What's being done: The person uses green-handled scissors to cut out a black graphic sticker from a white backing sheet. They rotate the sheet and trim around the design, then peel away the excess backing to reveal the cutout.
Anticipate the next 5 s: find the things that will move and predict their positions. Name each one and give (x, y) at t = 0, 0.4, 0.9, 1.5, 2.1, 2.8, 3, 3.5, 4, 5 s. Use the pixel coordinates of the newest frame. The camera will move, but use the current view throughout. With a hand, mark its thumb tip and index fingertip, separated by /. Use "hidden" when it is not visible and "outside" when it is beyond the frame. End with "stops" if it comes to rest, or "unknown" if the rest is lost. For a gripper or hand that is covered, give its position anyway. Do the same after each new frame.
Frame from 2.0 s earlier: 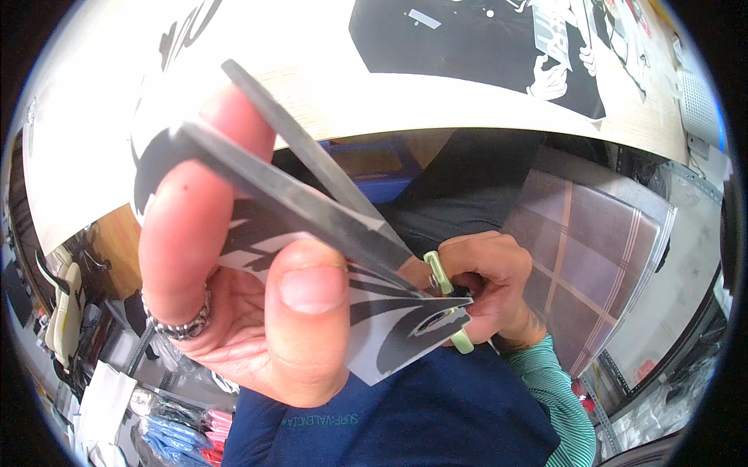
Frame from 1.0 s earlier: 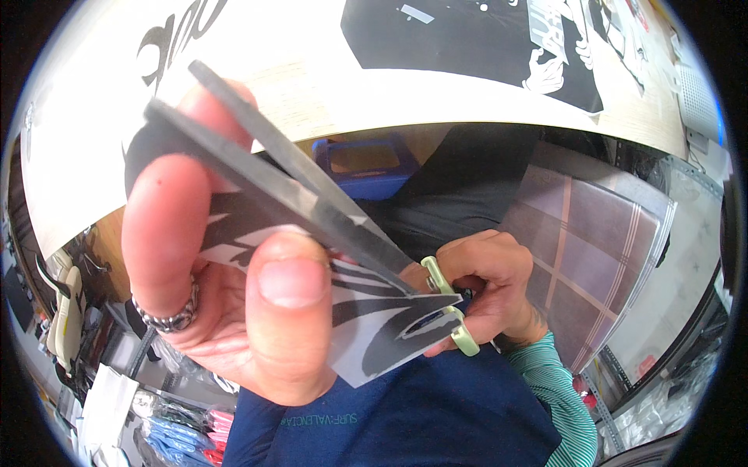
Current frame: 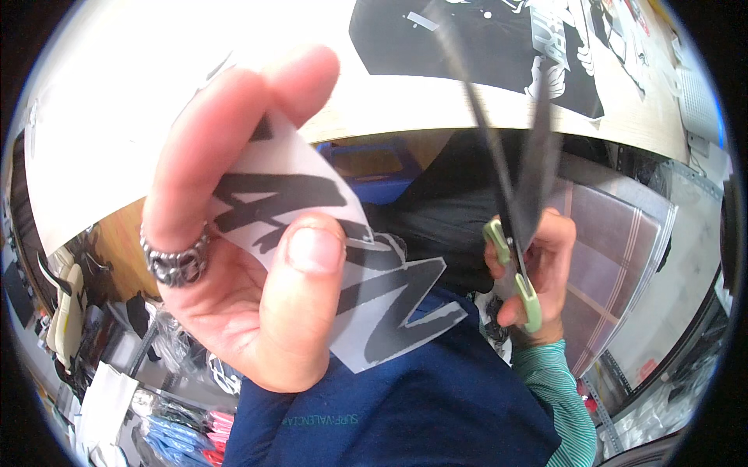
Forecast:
green-handled scissors: (518, 228) (537, 296) (551, 291) (552, 283) (550, 273) (555, 270) stops
translucent sheet with black lettering: (280, 193) (337, 222) (342, 227) (335, 235) (336, 223) (334, 225) (343, 213) (354, 216) (344, 222) (362, 206)
left hand: (287, 217)/(181, 86) (382, 260)/(233, 73) (375, 266)/(246, 75) (387, 275)/(237, 74) (365, 269)/(235, 72) (382, 265)/(248, 69) (376, 256)/(262, 68) (374, 248)/(269, 77) (367, 277)/(312, 89) (401, 267)/(275, 51)
right hand: (494, 318)/(504, 258) (565, 324)/(569, 273) (596, 321)/(584, 264) (591, 311)/(605, 267) (587, 306)/(609, 269) (608, 325)/(620, 261) (603, 303)/(630, 258) (601, 299)/(638, 255) (605, 301)/(640, 256) (622, 333)/(626, 256)

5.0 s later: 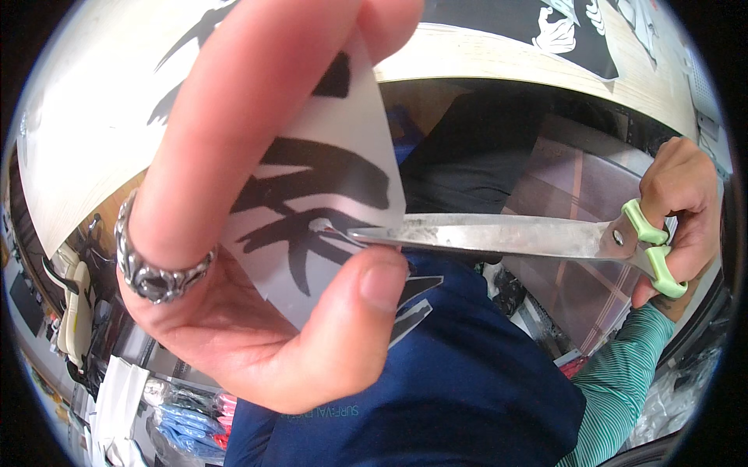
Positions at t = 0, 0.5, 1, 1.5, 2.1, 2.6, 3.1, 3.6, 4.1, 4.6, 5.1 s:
translucent sheet with black lettering: (318, 166) (288, 165) (294, 167) (288, 170) (288, 175) (275, 169) (290, 187) (317, 173) (305, 167) (315, 171) (320, 187)
left hand: (384, 249)/outside (375, 242)/(179, 3) (377, 253)/(185, 8) (393, 268)/outside (384, 267)/outside (392, 258)/outside (411, 276)/outside (429, 248)/outside (393, 243)/outside (400, 212)/(201, 3) (330, 264)/(200, 12)
right hand: (645, 317)/(649, 230) (629, 288)/(656, 227) (627, 288)/(661, 232) (624, 294)/(658, 233) (622, 302)/(652, 236) (617, 300)/(654, 240) (635, 322)/(648, 239) (618, 294)/(657, 240) (614, 298)/(649, 236) (611, 298)/(656, 243) (614, 305)/(651, 246)

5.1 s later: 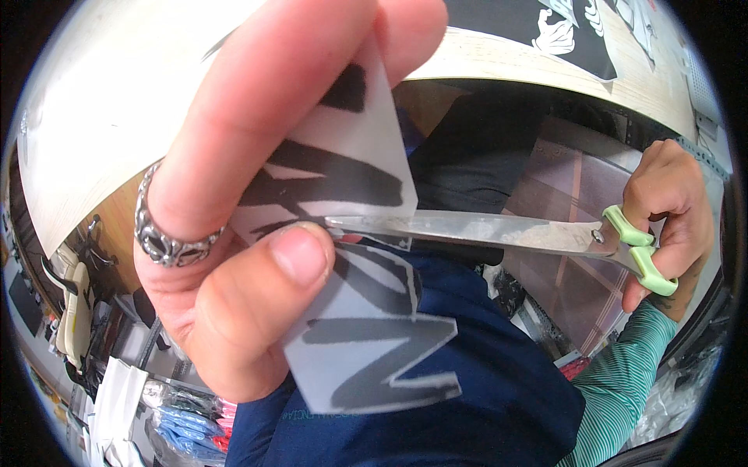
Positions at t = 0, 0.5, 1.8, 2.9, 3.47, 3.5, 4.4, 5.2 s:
green-handled scissors: (563, 237) (568, 248) (564, 235) (634, 94) (606, 146) (596, 144) (546, 97) (527, 220)
translucent sheet with black lettering: (333, 169) (338, 197) (366, 168) (384, 141) (360, 92) (352, 90) (338, 109) (273, 117)
left hand: (341, 240)/(220, 6) (343, 276)/(173, 5) (406, 235)/outside (426, 216)/(221, 6) (243, 182)/(303, 105) (270, 198)/(317, 122) (237, 196)/(333, 113) (278, 182)/(235, 54)
right hand: (613, 299)/(648, 241) (617, 295)/(656, 238) (617, 288)/(648, 234) (448, 213)/(492, 115) (391, 171)/(438, 115) (384, 177)/(426, 124) (396, 164)/(421, 108) (551, 279)/(571, 228)

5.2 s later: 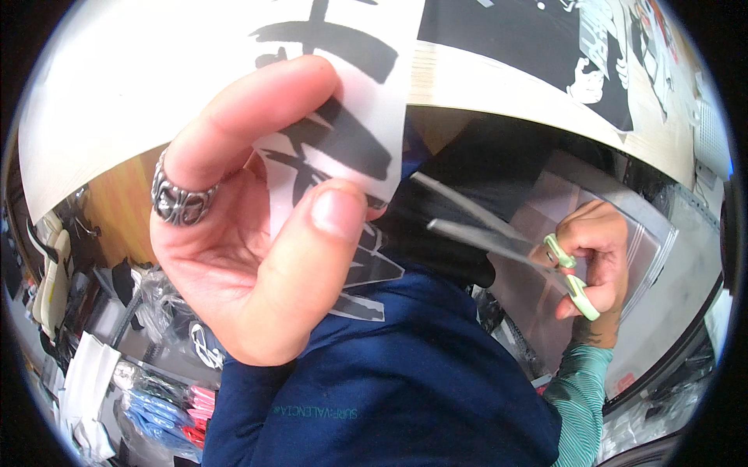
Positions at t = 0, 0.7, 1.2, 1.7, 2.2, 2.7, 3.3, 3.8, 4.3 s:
green-handled scissors: (532, 255) (540, 261) (538, 252) (542, 256) (549, 269) (555, 273) (554, 267) (556, 262) (561, 258)
translucent sheet with black lettering: (339, 128) (382, 171) (380, 169) (363, 154) (374, 189) (397, 194) (368, 174) (389, 179) (434, 192)
left hand: (338, 206)/(299, 40) (349, 233)/(265, 43) (393, 258)/outside (336, 209)/(267, 34) (304, 274)/(206, 71) (358, 266)/(266, 25) (289, 245)/(172, 82) (303, 266)/(178, 69) (412, 278)/outside
right hand: (548, 313)/(571, 266) (569, 303)/(595, 263) (569, 317)/(589, 257) (582, 286)/(601, 257) (576, 327)/(599, 266) (587, 306)/(610, 263) (588, 315)/(611, 262) (588, 303)/(619, 267) (586, 308)/(620, 270)

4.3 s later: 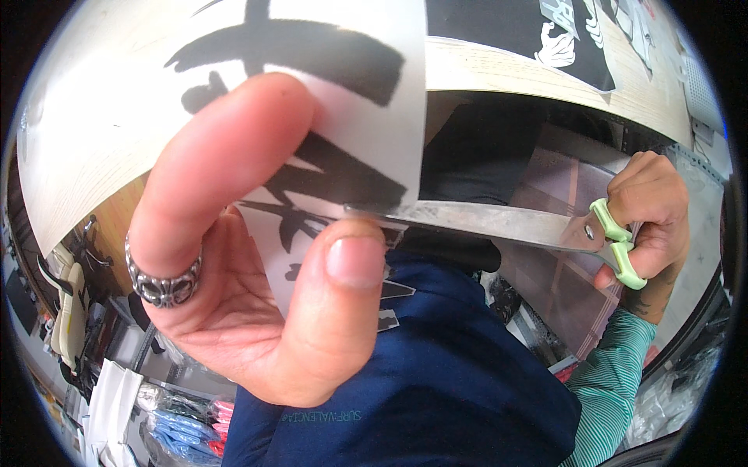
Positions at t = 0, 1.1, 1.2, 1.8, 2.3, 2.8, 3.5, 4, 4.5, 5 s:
translucent sheet with black lettering: (339, 161) (351, 162) (350, 163) (358, 154) (367, 145) (379, 147) (368, 163) (370, 161) (372, 156) (372, 164)
left hand: (346, 244)/(197, 40) (328, 232)/(211, 48) (326, 233)/(207, 38) (360, 220)/(226, 40) (361, 228)/(218, 50) (317, 197)/(176, 99) (361, 257)/(215, 65) (360, 247)/(210, 64) (314, 244)/(197, 114) (361, 257)/(225, 74)
right hand: (588, 278)/(619, 234) (588, 276)/(618, 229) (587, 275)/(618, 228) (590, 296)/(605, 226) (582, 274)/(614, 228) (589, 298)/(605, 229) (586, 296)/(607, 232) (581, 282)/(615, 237) (583, 297)/(617, 246) (579, 290)/(615, 246)

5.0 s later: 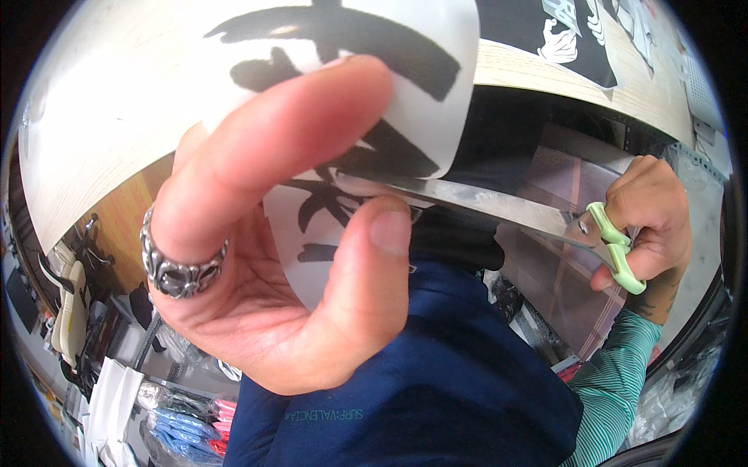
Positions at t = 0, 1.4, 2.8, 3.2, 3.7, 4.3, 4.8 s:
green-handled scissors: (553, 222) (567, 211) (600, 61) (599, 45) (657, 113) (475, 211) (489, 217)
translucent sheet with black lettering: (386, 140) (307, 103) (419, 59) (431, 86) (413, 33) outside outside
left hand: (373, 237)/(239, 51) (323, 180)/(249, 42) (367, 113)/(357, 91) (364, 114)/(349, 92) (357, 73)/(323, 39) (331, 57)/(312, 34) (324, 50)/(306, 19)
right hand: (584, 284)/(619, 240) (588, 282)/(607, 235) (453, 114)/(512, 81) (482, 99)/(507, 81) (646, 258)/(601, 171) (475, 285)/(513, 247) (511, 225)/(538, 199)

